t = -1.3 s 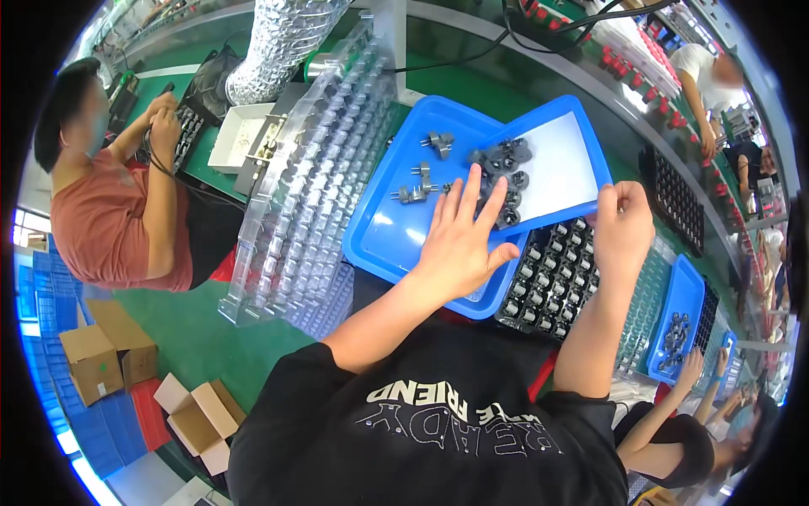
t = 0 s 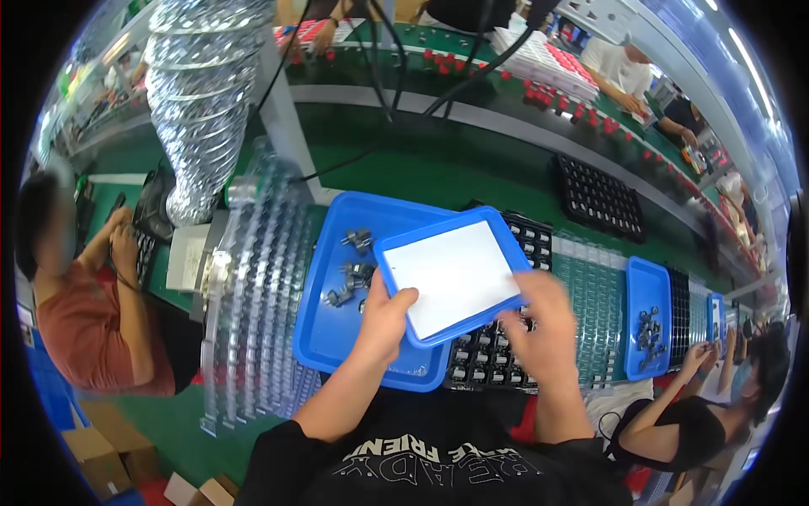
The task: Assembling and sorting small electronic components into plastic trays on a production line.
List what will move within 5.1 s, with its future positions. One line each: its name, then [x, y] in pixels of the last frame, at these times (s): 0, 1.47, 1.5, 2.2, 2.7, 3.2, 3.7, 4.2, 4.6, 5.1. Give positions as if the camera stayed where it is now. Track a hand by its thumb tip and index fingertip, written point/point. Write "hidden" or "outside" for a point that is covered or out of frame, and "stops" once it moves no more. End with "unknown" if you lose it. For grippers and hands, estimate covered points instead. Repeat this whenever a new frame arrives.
small blue tray with white liner: [453, 275] hidden hidden hidden [557, 156] [557, 156] hidden hidden hidden hidden
gray two-pin plug base: hidden hidden hidden [378, 304] [375, 291] [428, 319] [445, 333] [446, 340] [442, 347] hidden
gray two-pin plug base: hidden hidden hidden hidden hidden hidden hidden hidden [404, 322] [400, 355]
small silver capacitor: hidden hidden hidden hidden hidden [470, 337] [460, 338] [456, 344] [447, 346] hidden
left hand: [418, 293]/[407, 260] [404, 325]/[407, 299] [403, 328]/[408, 302] [383, 318]/[387, 304] [388, 295]/[385, 281] [419, 321]/[430, 301] [440, 341]/[437, 308] [438, 347]/[437, 315] [436, 359]/[436, 334] [407, 362]/[409, 346]
right hand: [515, 311]/[523, 283] [581, 208]/[583, 184] [598, 232]/[601, 205] [595, 378]/[597, 379] [609, 370]/[609, 363] [470, 345]/[477, 324] [443, 351]/[463, 326] [443, 357]/[460, 331] [452, 354]/[463, 348] [501, 277]/[501, 271]

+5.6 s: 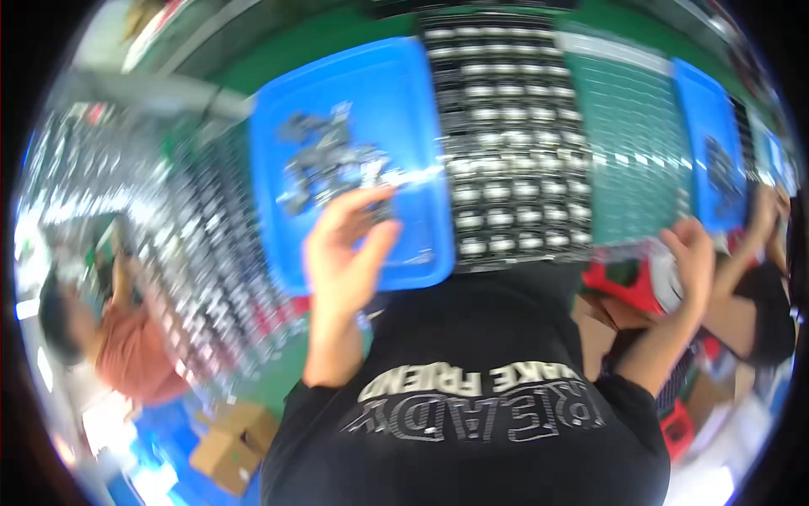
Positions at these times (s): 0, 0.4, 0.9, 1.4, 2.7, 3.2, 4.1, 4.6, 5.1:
gray two-pin plug base: [377, 213] [382, 211] [390, 209] [446, 213] [411, 240] [409, 247] [408, 245] [397, 262] [393, 271]
small silver capacitor: hidden hidden hidden [548, 195] [426, 243] [430, 249] [420, 250] [421, 264] [420, 272]
left hand: [389, 230]/[378, 193] [400, 227]/[397, 185] [375, 214]/[396, 179] [446, 237]/[446, 174] [421, 261]/[423, 211] [424, 269]/[423, 213] [413, 262]/[413, 219] [402, 286]/[403, 222] [394, 301]/[396, 236]
right hand: [666, 233]/[676, 238] [673, 228]/[673, 225] [665, 241]/[667, 232] [557, 197]/[552, 172] [418, 271]/[423, 228] [425, 278]/[434, 228] [435, 257]/[424, 231] [427, 282]/[411, 246] [433, 285]/[418, 256]

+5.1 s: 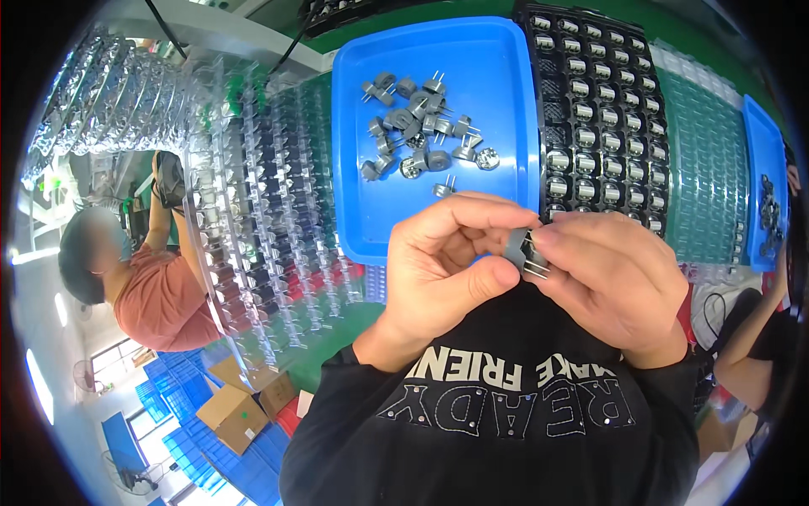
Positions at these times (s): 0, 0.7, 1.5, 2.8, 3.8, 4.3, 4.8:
gray two-pin plug base: [520, 249] [511, 244] [550, 193] hidden hidden hidden hidden
gray two-pin plug base: hidden hidden hidden [456, 156] [495, 143] [536, 188] [534, 206]
small silver capacitor: [536, 256] [527, 252] [559, 198] hidden hidden hidden hidden
small silver capacitor: hidden hidden hidden hidden [671, 186] [559, 210] [555, 219]
left hand: [519, 281]/[516, 213] [513, 274]/[507, 209] [501, 236]/[490, 185] [467, 170]/[468, 142] [504, 160]/[499, 111] [518, 206]/[518, 131] [526, 231]/[521, 154]
right hand: [540, 272]/[546, 238] [531, 268]/[534, 232] [568, 206]/[575, 199] [732, 221]/[739, 215] [678, 195]/[679, 174] [542, 228]/[573, 184] [537, 238]/[567, 193]

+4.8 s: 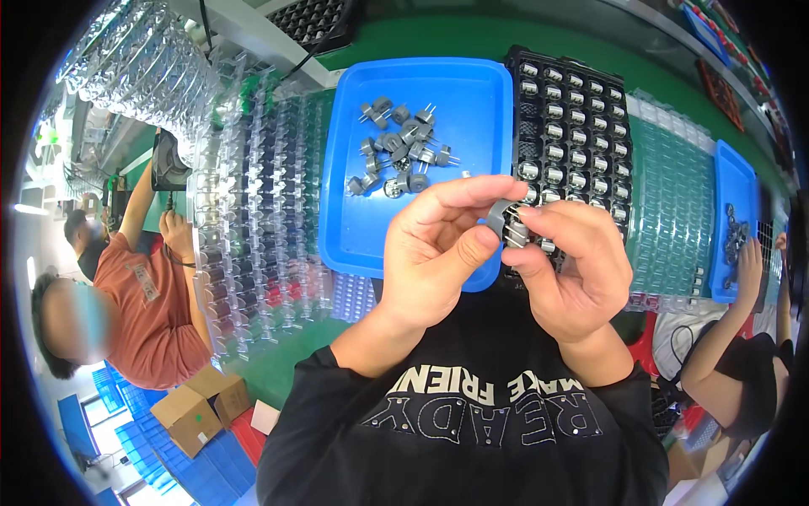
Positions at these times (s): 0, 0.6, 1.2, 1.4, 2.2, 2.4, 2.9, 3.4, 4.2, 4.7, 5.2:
gray two-pin plug base: [502, 221] [498, 235] [532, 152] hidden hidden hidden hidden hidden hidden hidden hidden
gray two-pin plug base: hidden [472, 188] [472, 188] [470, 189] [423, 186] [447, 188] [479, 186] [490, 207] [486, 245] [535, 123] hidden
small silver capacitor: hidden hidden hidden hidden [698, 272] [689, 268] [649, 254] [549, 226] [499, 254] hidden hidden
left hand: [493, 240]/[495, 178] [493, 258]/[493, 201] [474, 212]/[477, 175] [465, 203]/[470, 178] [421, 193]/[431, 167] [441, 198]/[451, 174] [463, 189]/[481, 154] [473, 217]/[492, 176] [472, 250]/[494, 218] [470, 212]/[463, 167] [428, 168]/[434, 146]
right hand: [502, 249]/[530, 211] [504, 252]/[521, 226] [547, 165]/[550, 161] [533, 152]/[534, 145] [694, 274]/[704, 267] [694, 277]/[699, 273] [705, 278]/[707, 270] [549, 238]/[558, 216] [487, 273]/[498, 234] [550, 130]/[551, 127] [625, 213]/[632, 188]

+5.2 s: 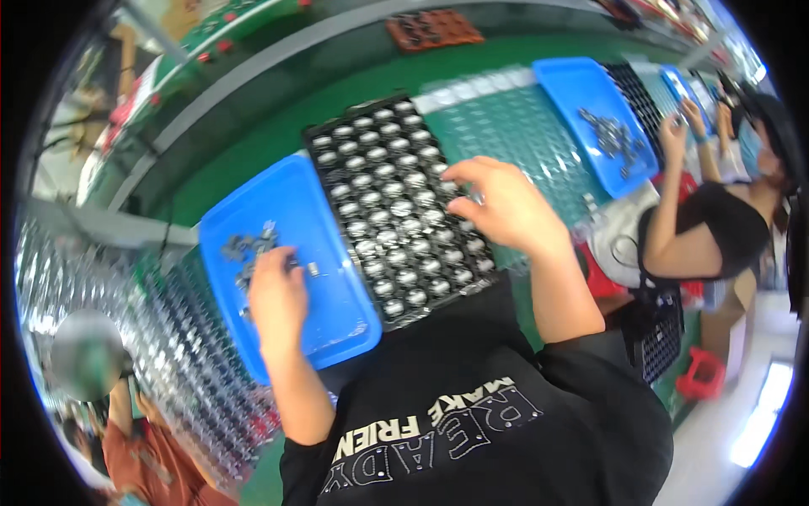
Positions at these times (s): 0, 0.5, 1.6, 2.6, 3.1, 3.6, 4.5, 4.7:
orange fixture plate: [434, 29] [434, 29] [434, 29] [434, 29] [434, 29] [351, 56] [281, 209] [264, 224]
gray two-pin plug base: [289, 262] [283, 270] [318, 294] [330, 253] hidden hidden hidden hidden
small silver capacitor: hidden hidden [328, 298] [337, 251] hidden hidden hidden hidden
left hand: [291, 270]/[286, 250] [286, 273]/[274, 250] [318, 308]/[304, 261] [341, 297]/[303, 260] [315, 330]/[293, 306] [315, 330]/[298, 308] [316, 218]/[266, 205] [304, 227]/[254, 212]
right hand: [462, 203]/[456, 176] [591, 203]/[593, 198] [334, 310]/[320, 286] [343, 245]/[343, 237] [356, 107]/[352, 98] [394, 53]/[399, 54] [340, 169]/[347, 139] [331, 180]/[336, 145]

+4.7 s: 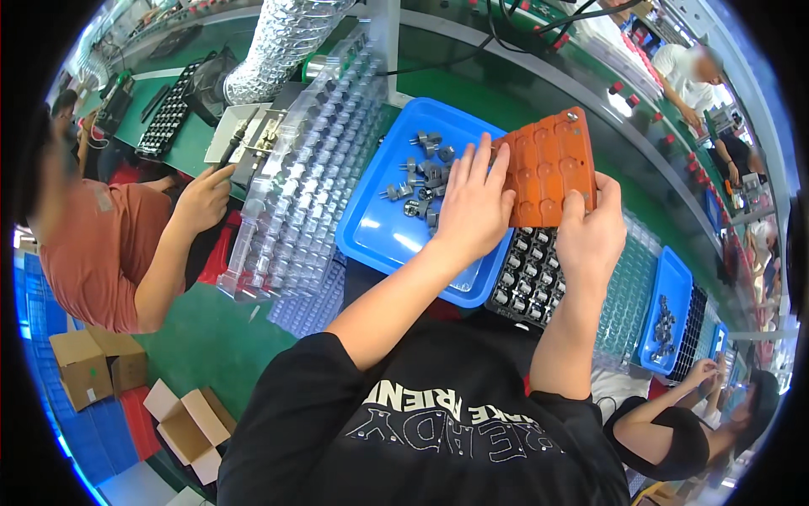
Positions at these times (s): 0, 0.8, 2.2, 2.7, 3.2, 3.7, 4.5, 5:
black compartment tray of components: [531, 276] [531, 276] [531, 276] [531, 276] [531, 276] [546, 239] [555, 242] [594, 166]
orange fixture plate: [546, 170] [562, 176] [605, 106] [632, 104] stops
left hand: [505, 191]/[491, 145] [481, 173]/[463, 155] [433, 200]/[435, 183] [415, 228]/[419, 220] [474, 292]/[486, 278] [536, 311]/[533, 330] [543, 320]/[545, 344] [546, 133]/[533, 150]
right hand: [579, 194]/[592, 181] [592, 216]/[598, 199] [601, 111]/[604, 106] [606, 101]/[604, 95] [645, 240]/[637, 231] [587, 169]/[581, 159] [615, 165]/[608, 158] [662, 179]/[659, 173]

